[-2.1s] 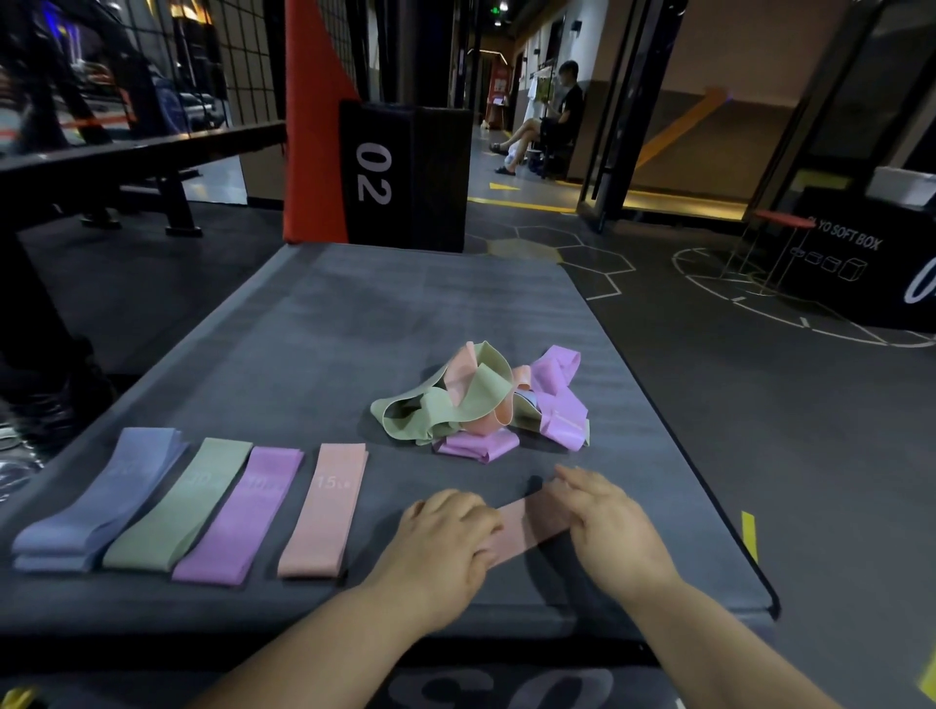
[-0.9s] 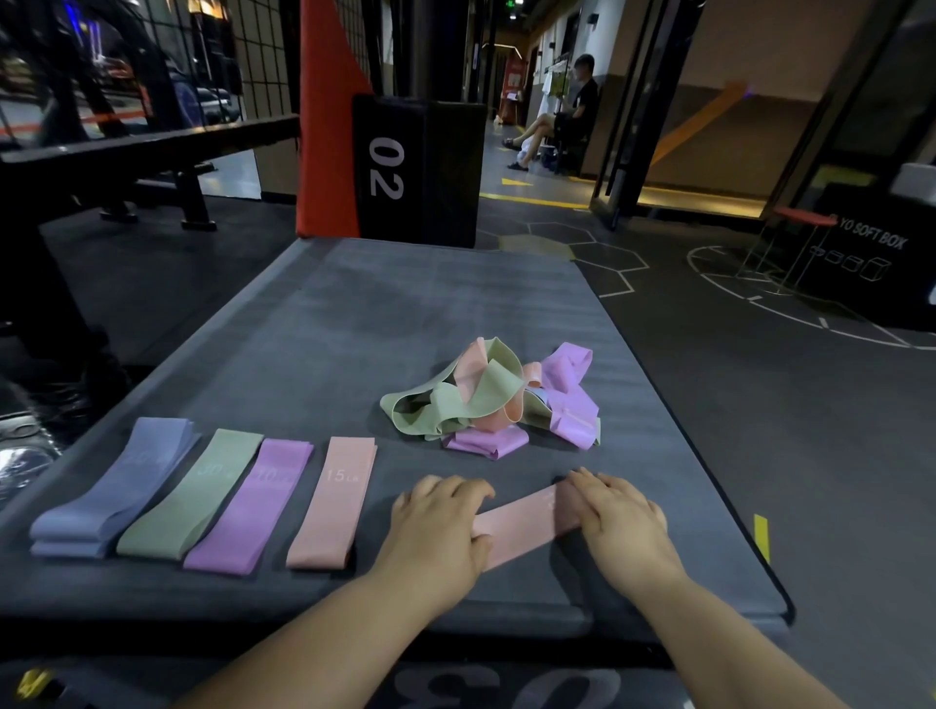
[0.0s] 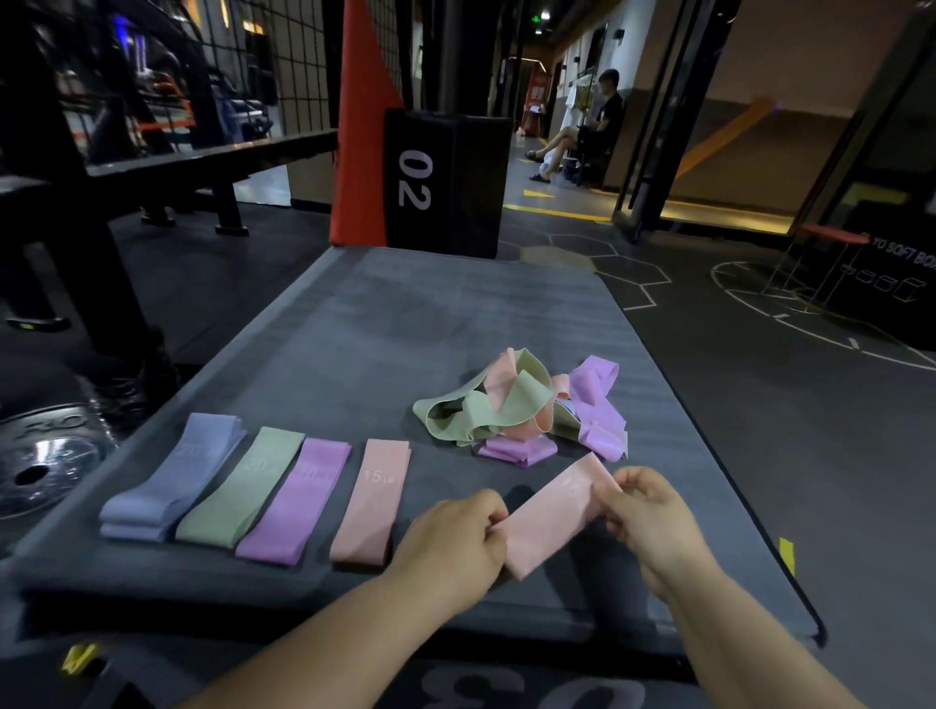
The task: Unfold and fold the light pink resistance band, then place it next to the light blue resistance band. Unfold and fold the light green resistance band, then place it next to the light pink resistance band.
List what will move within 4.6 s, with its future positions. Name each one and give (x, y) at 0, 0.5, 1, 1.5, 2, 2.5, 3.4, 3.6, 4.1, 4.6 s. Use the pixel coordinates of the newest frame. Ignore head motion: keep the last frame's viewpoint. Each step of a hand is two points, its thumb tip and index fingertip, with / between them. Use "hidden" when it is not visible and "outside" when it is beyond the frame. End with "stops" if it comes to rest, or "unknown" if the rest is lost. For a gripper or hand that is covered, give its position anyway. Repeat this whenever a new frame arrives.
light pink resistance band: (553, 515) (416, 493) (384, 498) (383, 501) (382, 505) (382, 507) (385, 496) (380, 490) (370, 489) (370, 489)
light green resistance band: (524, 395) (524, 395) (524, 395) (524, 395) (524, 395) (524, 395) (524, 395) (524, 395) (506, 392) (578, 457)
left hand: (502, 519)/(505, 521) (366, 532)/(351, 527) (335, 516)/(333, 509) (345, 525)/(338, 523) (353, 514)/(373, 479) (359, 522)/(362, 467) (363, 503)/(365, 462) (376, 473)/(382, 460) (468, 495)/(467, 467) (534, 532)/(509, 467)
right hand: (596, 488)/(606, 489) (439, 442)/(442, 434) (396, 447)/(389, 441) (394, 450)/(392, 430) (368, 466)/(374, 431) (371, 465)/(373, 427) (392, 452)/(396, 432) (458, 450)/(455, 420) (507, 420)/(507, 443) (637, 486)/(661, 507)

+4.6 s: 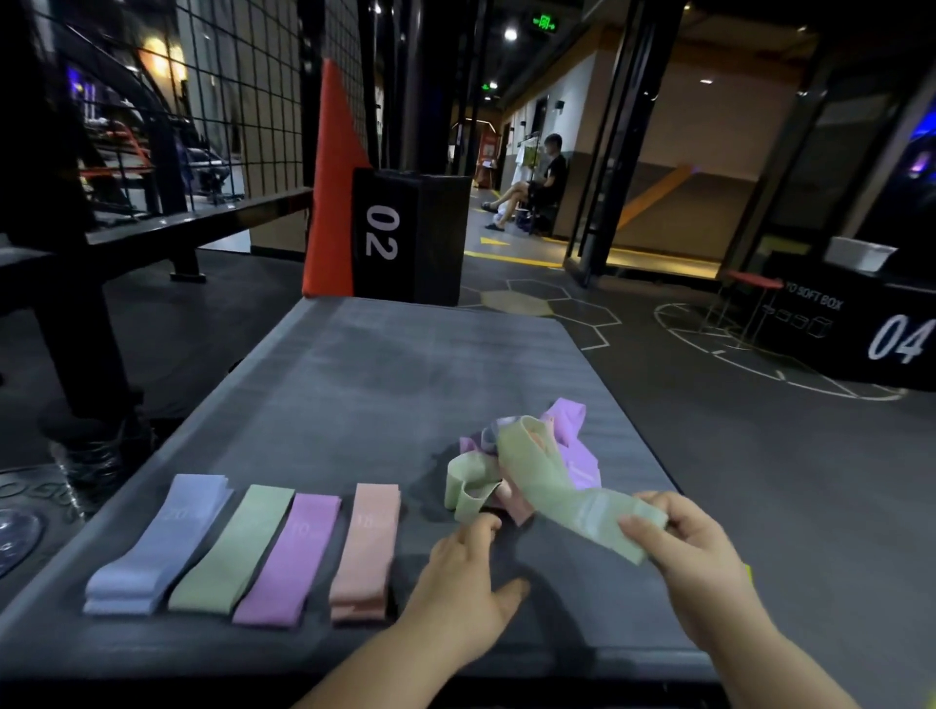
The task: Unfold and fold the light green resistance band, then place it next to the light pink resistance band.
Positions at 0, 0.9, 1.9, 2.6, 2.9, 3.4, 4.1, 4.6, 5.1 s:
light green resistance band: (563, 497) (659, 598) (647, 601) (593, 560) (587, 547) (578, 580) (579, 594) (670, 591) (566, 574)
left hand: (531, 571)/(502, 510) (598, 588)/(590, 537) (560, 560)/(553, 521) (480, 549)/(477, 562) (474, 543)/(483, 550) (476, 558)/(470, 557) (484, 572)/(479, 544) (550, 620)/(548, 532) (546, 620)/(549, 536)
right hand: (620, 521)/(643, 538) (734, 597)/(750, 601) (734, 576)/(719, 546) (717, 570)/(701, 557) (703, 559)/(694, 560) (676, 579)/(689, 573) (695, 588)/(682, 591) (551, 557)/(559, 578) (585, 564)/(587, 557)

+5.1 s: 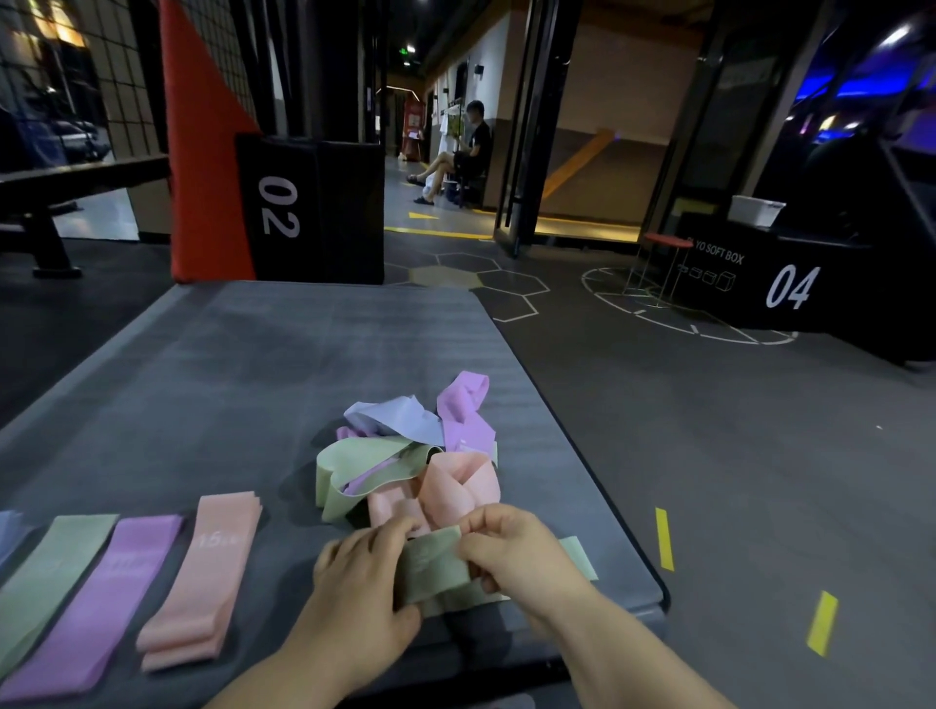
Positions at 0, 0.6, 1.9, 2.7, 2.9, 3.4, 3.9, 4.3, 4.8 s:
light green resistance band: (436, 567) (439, 565) (445, 589) (457, 590) (471, 582) stops
left hand: (417, 620)/(422, 526) (395, 609)/(411, 537) (419, 626)/(400, 561) (413, 584)/(403, 560) (433, 587)/(424, 558) (435, 598)/(477, 562) (440, 600)/(462, 550) (437, 603)/(459, 540) (436, 592)/(430, 584)
right hand: (458, 552)/(457, 546) (471, 542)/(471, 540) (514, 560)/(509, 555) (517, 545)/(513, 537) (535, 536)/(522, 523) (530, 539)/(511, 526) (518, 567)/(517, 504) (508, 555)/(514, 509) (523, 546)/(520, 499)

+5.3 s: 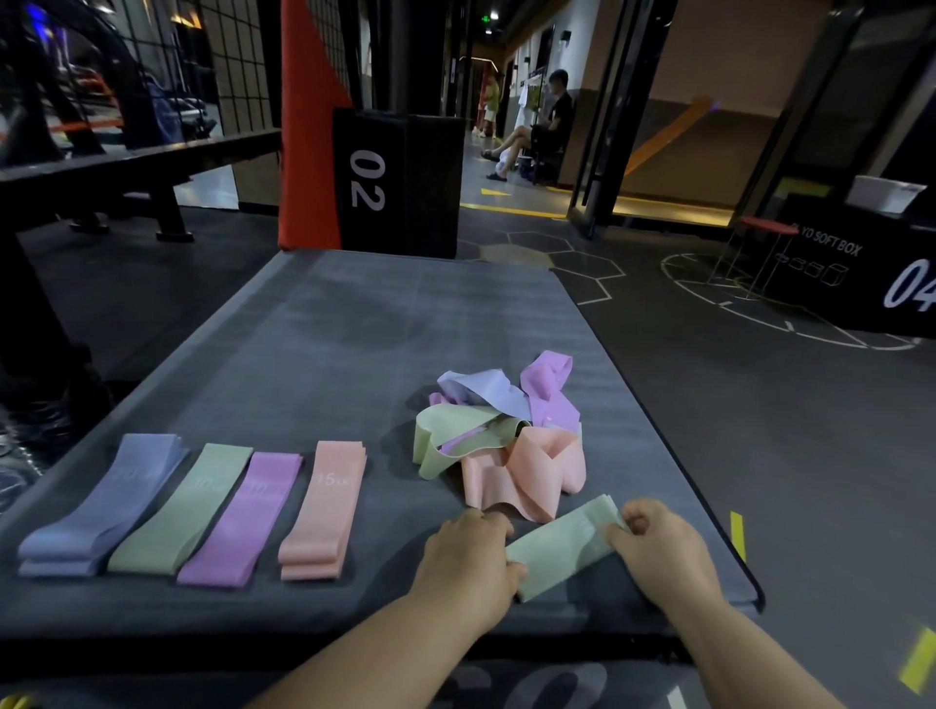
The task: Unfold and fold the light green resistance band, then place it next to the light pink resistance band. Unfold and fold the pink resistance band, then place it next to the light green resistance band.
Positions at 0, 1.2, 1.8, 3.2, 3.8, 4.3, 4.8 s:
light green resistance band: (563, 547) (267, 476) (193, 495) (201, 518) (196, 520) (187, 500) (187, 500)
left hand: (523, 553)/(510, 519) (192, 521)/(178, 529) (117, 518)/(86, 514) (143, 523)/(150, 475) (145, 524)/(148, 474) (266, 497)/(276, 493) (485, 526)/(488, 484)
right hand: (611, 525)/(624, 533) (303, 426)/(294, 422) (227, 437)/(219, 434) (190, 490)/(197, 442) (185, 489)/(196, 444) (376, 458)/(375, 438) (558, 510)/(553, 468)

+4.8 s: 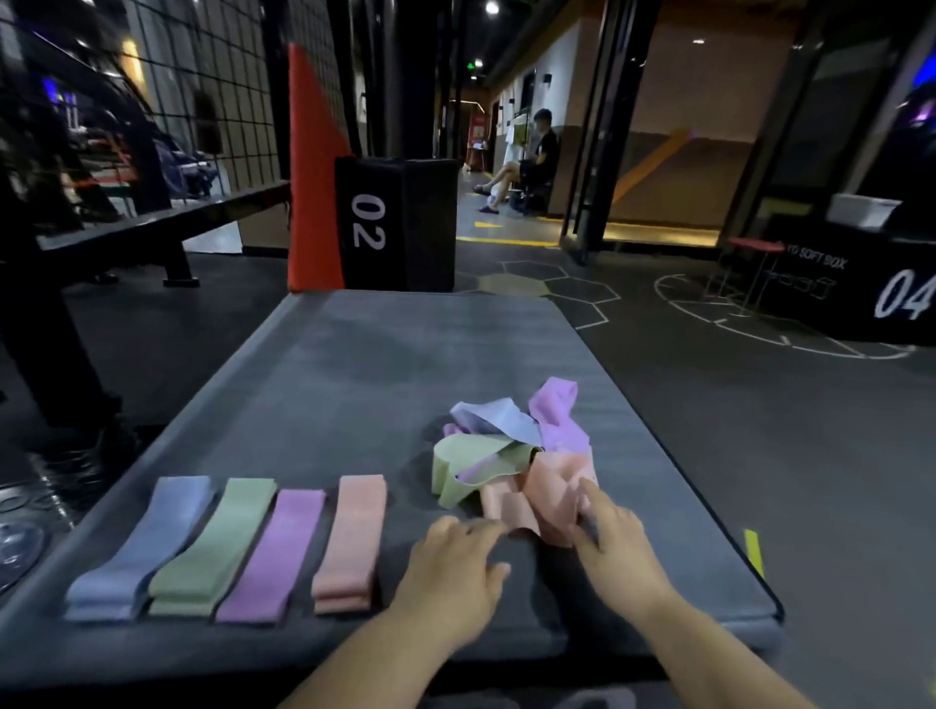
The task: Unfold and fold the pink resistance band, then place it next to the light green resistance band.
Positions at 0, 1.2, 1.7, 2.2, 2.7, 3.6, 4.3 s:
pink resistance band: (547, 497) (555, 524) (553, 537) (556, 550) (561, 545) (541, 542) (552, 527)
left hand: (509, 551)/(509, 510) (487, 543)/(479, 510) (496, 563)/(477, 525) (504, 576)/(506, 534) (507, 557)/(502, 545) (484, 542)/(485, 552) (469, 524)/(484, 500)
right hand: (577, 533)/(569, 492) (666, 500)/(660, 502) (645, 514)/(647, 525) (649, 520)/(664, 520) (619, 517)/(633, 503) (592, 529)/(601, 521) (641, 509)/(637, 501)

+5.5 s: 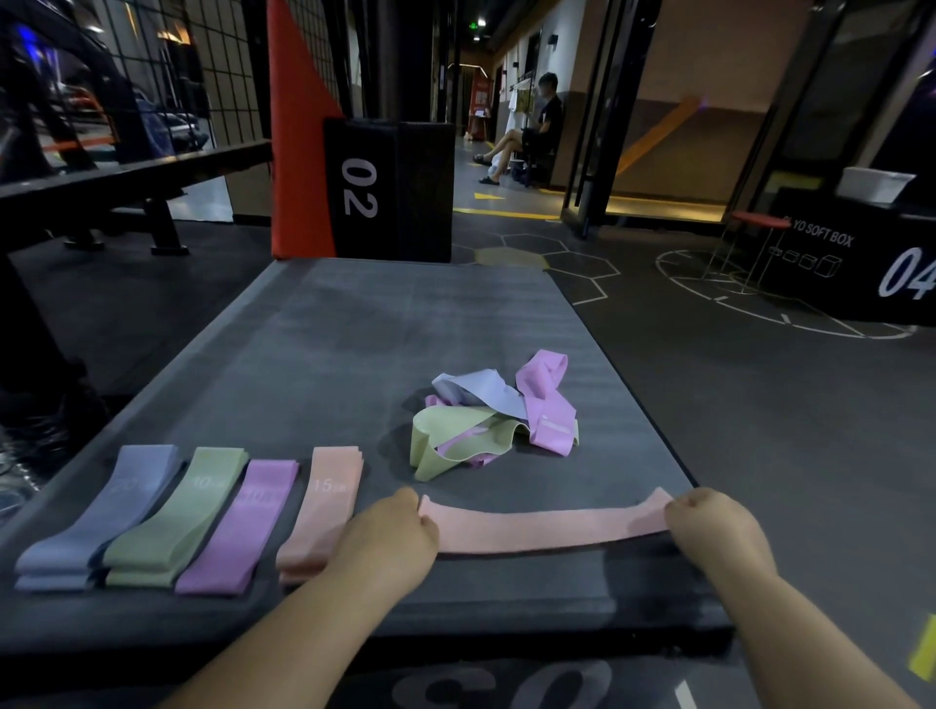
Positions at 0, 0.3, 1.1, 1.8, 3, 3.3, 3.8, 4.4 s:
pink resistance band: (544, 529) (545, 532) (607, 524) (513, 528) (528, 535) (526, 541) (524, 543) (524, 531)
left hand: (418, 508)/(414, 521) (427, 505)/(415, 514) (501, 538)/(482, 500) (486, 553)/(486, 500) (479, 549)/(477, 492) (474, 553)/(473, 507) (494, 536)/(465, 525) (463, 525)/(465, 521)
right hand: (684, 506)/(679, 523) (662, 516)/(667, 496) (494, 511)/(485, 511) (538, 513)/(540, 489) (579, 527)/(574, 509) (587, 538)/(583, 517) (570, 524)/(578, 512) (566, 512)/(575, 513)

